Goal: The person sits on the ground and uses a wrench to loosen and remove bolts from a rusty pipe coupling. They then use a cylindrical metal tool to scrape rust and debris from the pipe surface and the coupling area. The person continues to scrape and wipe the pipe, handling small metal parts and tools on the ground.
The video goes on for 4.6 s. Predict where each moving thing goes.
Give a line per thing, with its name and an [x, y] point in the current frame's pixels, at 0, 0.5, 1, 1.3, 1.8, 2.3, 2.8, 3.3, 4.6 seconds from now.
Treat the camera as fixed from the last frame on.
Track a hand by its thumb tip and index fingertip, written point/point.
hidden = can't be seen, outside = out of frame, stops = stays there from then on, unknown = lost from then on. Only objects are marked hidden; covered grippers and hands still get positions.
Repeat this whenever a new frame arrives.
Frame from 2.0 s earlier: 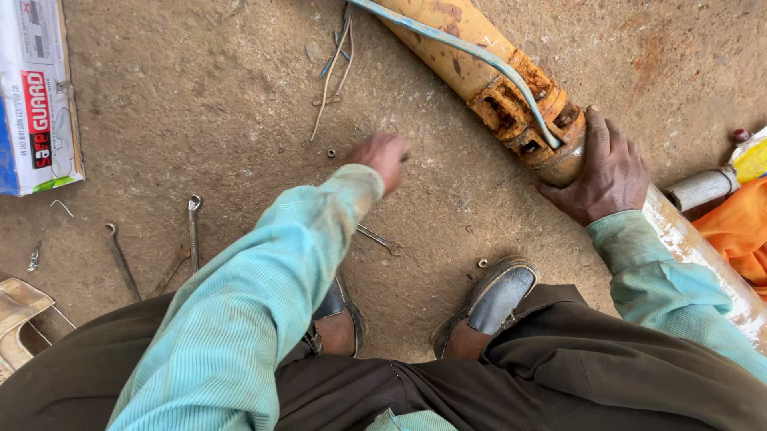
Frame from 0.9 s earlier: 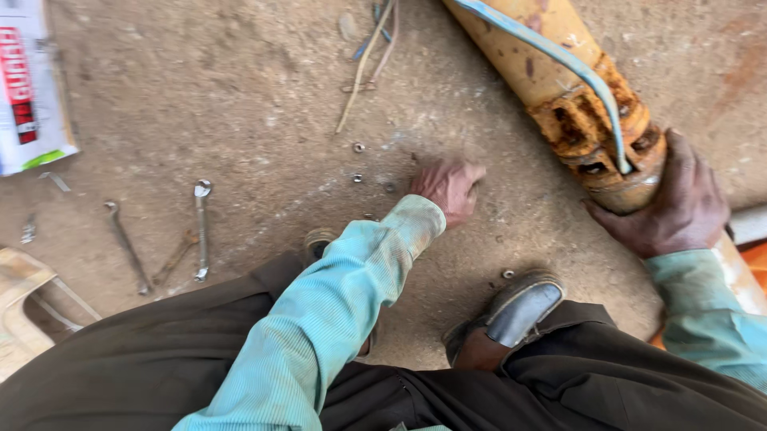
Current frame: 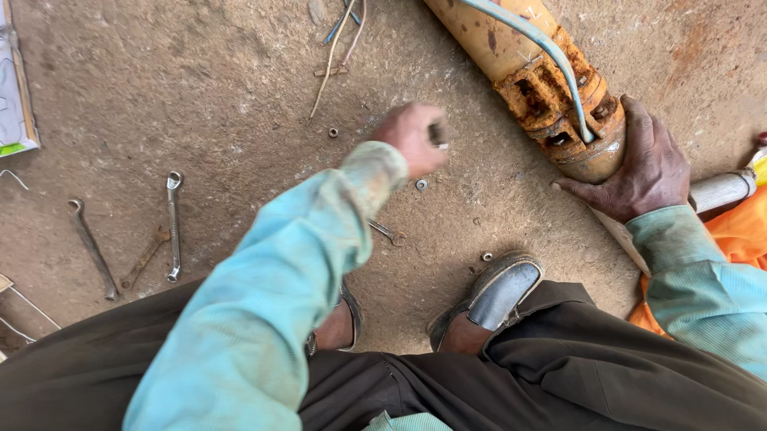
rusty yellow pipe with coupling and blue cable: [557, 98] [561, 117] [551, 115] [550, 112] [551, 128] [545, 125] [532, 112] [529, 108] [529, 100]
small steel hex nut: [333, 132] [333, 133] [333, 135] [480, 146] [525, 136] [518, 131] [506, 122] [506, 118] [503, 113]
left hand: [429, 155]/[433, 149] [317, 181]/[340, 176] [326, 151]/[325, 142] [475, 151]/[472, 150] [521, 149]/[519, 141] [511, 140]/[510, 134] [497, 131]/[496, 124] [495, 121]/[494, 117] [497, 112]/[494, 111]
right hand: [562, 188]/[627, 101] [571, 201]/[627, 119] [559, 194]/[625, 115] [553, 195]/[620, 119] [555, 208]/[623, 133] [543, 204]/[611, 129] [533, 196]/[600, 113] [531, 193]/[598, 109] [530, 188]/[598, 103]

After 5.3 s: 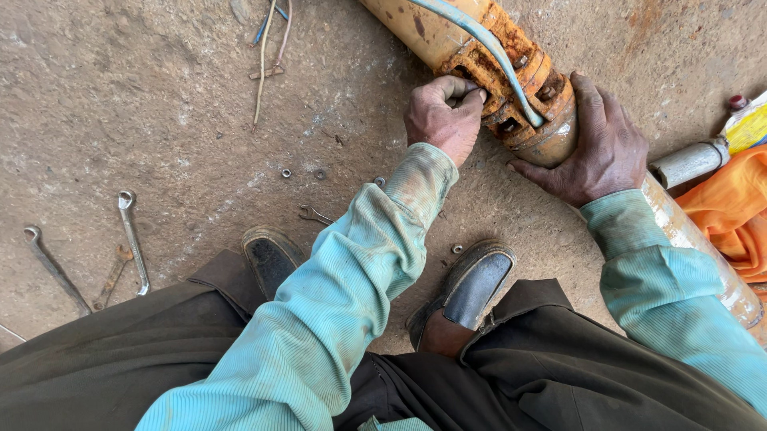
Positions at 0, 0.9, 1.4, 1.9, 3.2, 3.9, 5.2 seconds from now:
rusty yellow pipe with coupling and blue cable: [511, 79] [509, 79] [510, 78] [513, 77] [553, 39] [534, 48] [480, 68]
shiny offset ring wrench: [134, 243] [134, 243] [134, 243] [134, 243] [189, 184] [270, 136] hidden
small open-ended wrench: [319, 217] [319, 217] [319, 217] [319, 217] [319, 217] [319, 217] [401, 118]
left hand: [480, 92]/[476, 92] [480, 95]/[475, 95] [483, 93]/[474, 93] [489, 88]/[477, 87] [205, 195]/[188, 186] [262, 132]/[280, 128] [372, 117]/[363, 129]
right hand: [519, 168]/[580, 75] [516, 170]/[578, 77] [520, 167]/[581, 76] [528, 162]/[588, 79] [601, 150]/[635, 83] [560, 138]/[611, 47] [502, 155]/[555, 72]

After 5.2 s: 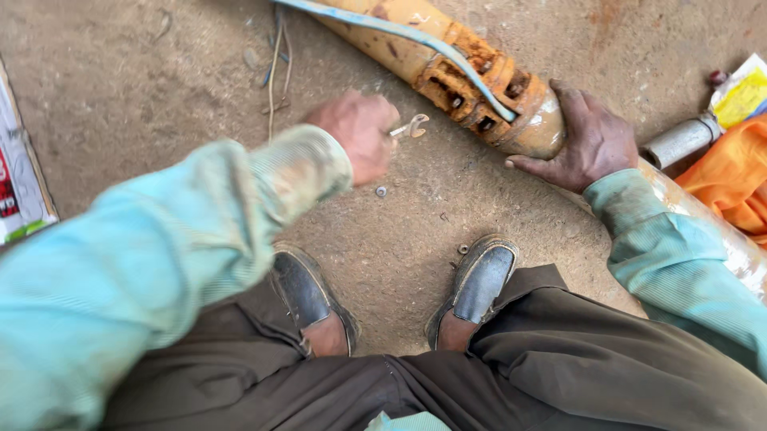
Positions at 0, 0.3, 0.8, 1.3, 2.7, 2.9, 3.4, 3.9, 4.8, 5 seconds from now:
small open-ended wrench: [395, 132] [430, 122] [443, 118] [439, 128] [435, 134] [427, 129] [443, 121] [427, 127] [426, 109] [427, 110]
left hand: [381, 142]/[374, 153] [417, 143]/[410, 140] [425, 148]/[415, 144] [423, 154]/[416, 143] [415, 159]/[410, 153] [416, 154]/[407, 159] [423, 153]/[416, 155] [414, 150]/[405, 158] [455, 103]/[450, 109] [458, 100]/[455, 101]
right hand: [514, 165]/[556, 80] [506, 173]/[549, 89] [508, 175]/[553, 90] [511, 180]/[555, 94] [514, 175]/[555, 90] [513, 172]/[555, 89] [509, 176]/[552, 91] [509, 173]/[552, 87] [513, 167]/[556, 83] [516, 167]/[559, 85]

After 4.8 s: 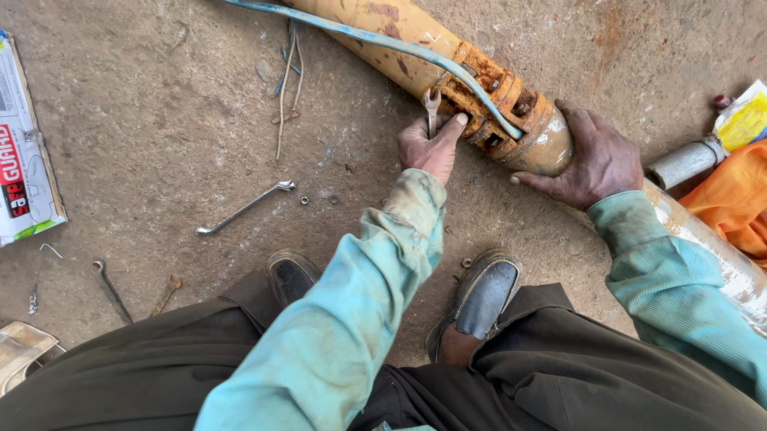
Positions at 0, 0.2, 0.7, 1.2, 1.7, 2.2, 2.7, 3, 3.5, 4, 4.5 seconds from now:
small open-ended wrench: [433, 122] [433, 123] [441, 131] [447, 139] [451, 136] [432, 152] [449, 138] [452, 139] [442, 144] [439, 146] [451, 141]
left hand: [461, 116]/[456, 122] [463, 114]/[461, 115] [432, 153]/[428, 161] [432, 165]/[427, 159] [434, 161]/[431, 167] [424, 176]/[423, 179] [425, 163]/[425, 173] [434, 165]/[429, 170] [433, 167]/[427, 175] [437, 165]/[433, 172] [434, 159]/[436, 177]

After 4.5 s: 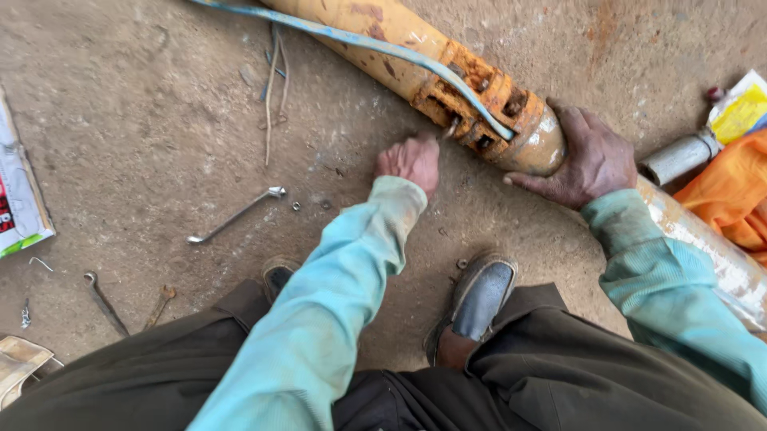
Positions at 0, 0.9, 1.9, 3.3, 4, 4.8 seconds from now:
small open-ended wrench: [445, 136] hidden [449, 135] [453, 133] [452, 130] [453, 123]
left hand: [429, 155]/[431, 174] [444, 150]/[438, 145] [431, 169]/[428, 167] [437, 171]/[431, 166] [441, 166]/[436, 163] [449, 152]/[442, 159]

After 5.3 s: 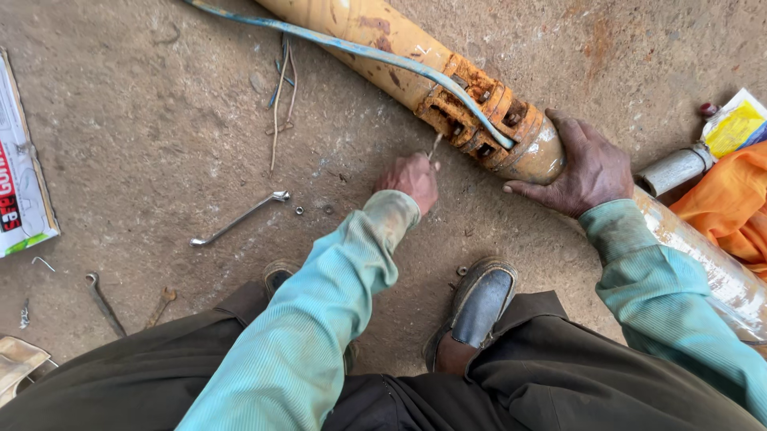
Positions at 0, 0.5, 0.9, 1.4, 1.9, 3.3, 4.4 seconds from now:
small open-ended wrench: [431, 153] [447, 145] [456, 137] [440, 139] [445, 140] [449, 153] [418, 142]
left hand: [432, 169]/[428, 180] [443, 158]/[436, 163] [450, 166]/[441, 173] [445, 151]/[436, 163] [443, 151]/[436, 162] [454, 163]/[442, 173] [422, 148]/[417, 154]
right hand: [511, 189]/[553, 110] [513, 191]/[553, 110] [514, 189]/[556, 111] [510, 182]/[551, 106] [507, 184]/[545, 107] [515, 193]/[553, 113] [507, 194]/[539, 118]

